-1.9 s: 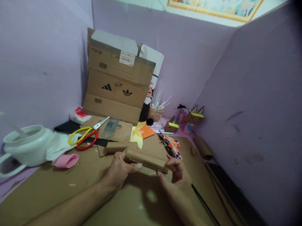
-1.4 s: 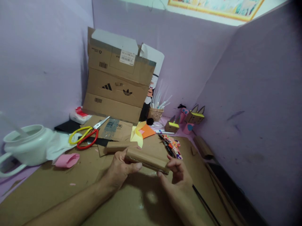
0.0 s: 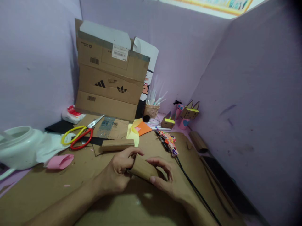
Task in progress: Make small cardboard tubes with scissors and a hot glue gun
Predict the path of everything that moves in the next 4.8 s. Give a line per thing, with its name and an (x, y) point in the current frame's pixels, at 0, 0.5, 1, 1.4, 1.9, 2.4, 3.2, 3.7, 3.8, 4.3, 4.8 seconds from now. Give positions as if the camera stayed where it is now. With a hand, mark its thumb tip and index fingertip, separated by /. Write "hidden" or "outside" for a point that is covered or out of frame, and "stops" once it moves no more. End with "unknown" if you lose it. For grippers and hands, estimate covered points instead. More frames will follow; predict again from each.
brown cardboard tube: (144, 169) (154, 157) (152, 156) (147, 158) (153, 156) (153, 154) (153, 154) (154, 155) (154, 154) (155, 155) (151, 157)
brown cardboard tube: (118, 145) (120, 145) (133, 149) (138, 152) (142, 153) (142, 153) (143, 153) (143, 154) (143, 153) (115, 131) (109, 135)
left hand: (136, 173)/(143, 175) (119, 146)/(125, 136) (138, 152)/(139, 139) (144, 155)/(144, 144) (145, 165)/(146, 149) (148, 168)/(147, 151) (148, 168)/(148, 155) (148, 167)/(148, 157) (148, 167)/(149, 157) (120, 135)/(114, 126) unknown
right hand: (150, 178)/(146, 164) (156, 159)/(157, 154) (157, 157)/(160, 151) (149, 160)/(146, 146) (144, 168)/(145, 151) (148, 165)/(145, 153) (148, 165)/(145, 156) (148, 165)/(146, 157) (148, 165)/(146, 157) (159, 150)/(153, 147) (152, 162)/(149, 153)

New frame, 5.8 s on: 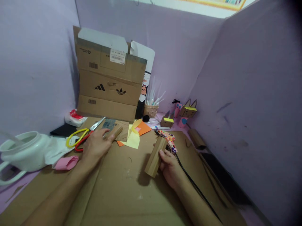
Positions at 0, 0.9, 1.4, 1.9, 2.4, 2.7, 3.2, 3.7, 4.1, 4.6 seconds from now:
brown cardboard tube: (156, 157) (152, 159) (152, 152) (152, 151) (157, 148) (161, 146) stops
brown cardboard tube: (112, 134) (134, 143) (145, 151) (128, 138) (178, 135) (196, 108) (189, 92) (183, 109) (185, 114) (184, 114)
left hand: (113, 135)/(110, 131) (135, 153)/(134, 141) (147, 162)/(146, 150) (128, 143)/(120, 129) (165, 139)/(167, 135) (180, 113)/(177, 114) (182, 90)/(180, 90) (178, 106)/(177, 107) (179, 111)/(178, 113) (178, 111)/(176, 113)
right hand: (158, 150)/(155, 147) (153, 155)/(150, 146) (149, 161)/(151, 146) (148, 162)/(148, 153) (165, 150)/(160, 137) (177, 144)/(182, 128) (166, 154)/(172, 136) (161, 156)/(168, 139) (163, 152)/(170, 140) (163, 149)/(169, 140)

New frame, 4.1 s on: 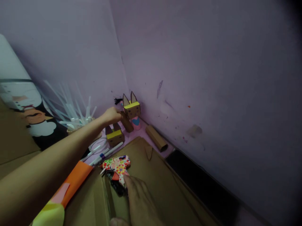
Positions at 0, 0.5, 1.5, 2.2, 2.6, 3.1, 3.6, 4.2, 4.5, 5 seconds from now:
black marker pen: (116, 185) (116, 185) (116, 185) (113, 176) (119, 178) (194, 145) (175, 122) (147, 124) (146, 129) (145, 123)
right hand: (113, 220)/(121, 176) (108, 219)/(120, 178) (124, 184)/(130, 185) (122, 173)/(126, 173) (119, 187)/(116, 179) (184, 170)/(188, 135) (169, 113)/(174, 113) (141, 120)/(140, 119) (142, 125)/(141, 124) (140, 121)/(139, 118)

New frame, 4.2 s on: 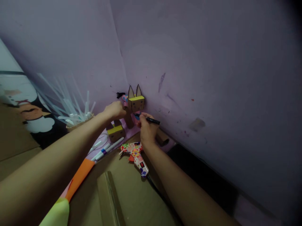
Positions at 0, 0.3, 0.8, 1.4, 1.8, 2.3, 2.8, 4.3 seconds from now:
brown cardboard tube: (128, 118) (128, 118) (129, 118) (129, 117) (129, 117) (129, 118) (129, 118) (96, 118)
black marker pen: (148, 119) (147, 124) (146, 118) (146, 117) (145, 118) (145, 119) (144, 119) (142, 112)
left hand: (125, 114)/(123, 114) (125, 114)/(125, 114) (125, 113)/(125, 114) (126, 113)/(126, 113) (126, 114)/(125, 113) (127, 113)/(125, 113) (126, 113)/(125, 113) (79, 120)/(85, 122)
right hand: (142, 115)/(141, 114) (143, 120)/(142, 119) (141, 116)/(140, 113) (143, 114)/(142, 114) (141, 115)/(140, 113) (140, 116)/(140, 115) (141, 117)/(140, 115) (135, 106)/(133, 107)

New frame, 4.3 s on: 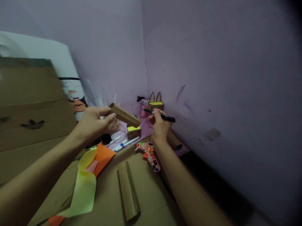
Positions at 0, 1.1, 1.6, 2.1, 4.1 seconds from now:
brown cardboard tube: (128, 191) (128, 191) (128, 191) (122, 180) outside
brown cardboard tube: (125, 116) outside (129, 182) (143, 171) outside
black marker pen: (160, 116) hidden (159, 205) (173, 179) (131, 218)
left hand: (115, 115)/(117, 117) outside outside/(86, 219) (120, 202)/(121, 171) outside

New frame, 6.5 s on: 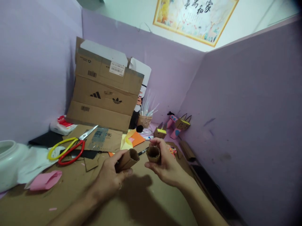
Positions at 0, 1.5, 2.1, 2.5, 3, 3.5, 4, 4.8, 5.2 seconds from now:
brown cardboard tube: (126, 161) (117, 175) (110, 173) (138, 136) (145, 141) (142, 143) (142, 143) (153, 141) (161, 140)
brown cardboard tube: (154, 154) (158, 171) (157, 175) (151, 174) hidden hidden hidden (144, 176) (145, 167)
left hand: (131, 168)/(132, 152) (119, 185)/(128, 179) (126, 180)/(138, 149) (124, 151)/(119, 126) (152, 159)/(148, 153) (152, 159)/(152, 156) (154, 159)/(152, 156) (149, 172)/(150, 158) (151, 182)/(151, 172)
right hand: (147, 164)/(150, 143) (147, 177)/(138, 170) (135, 182)/(133, 169) (135, 162)/(136, 158) unknown

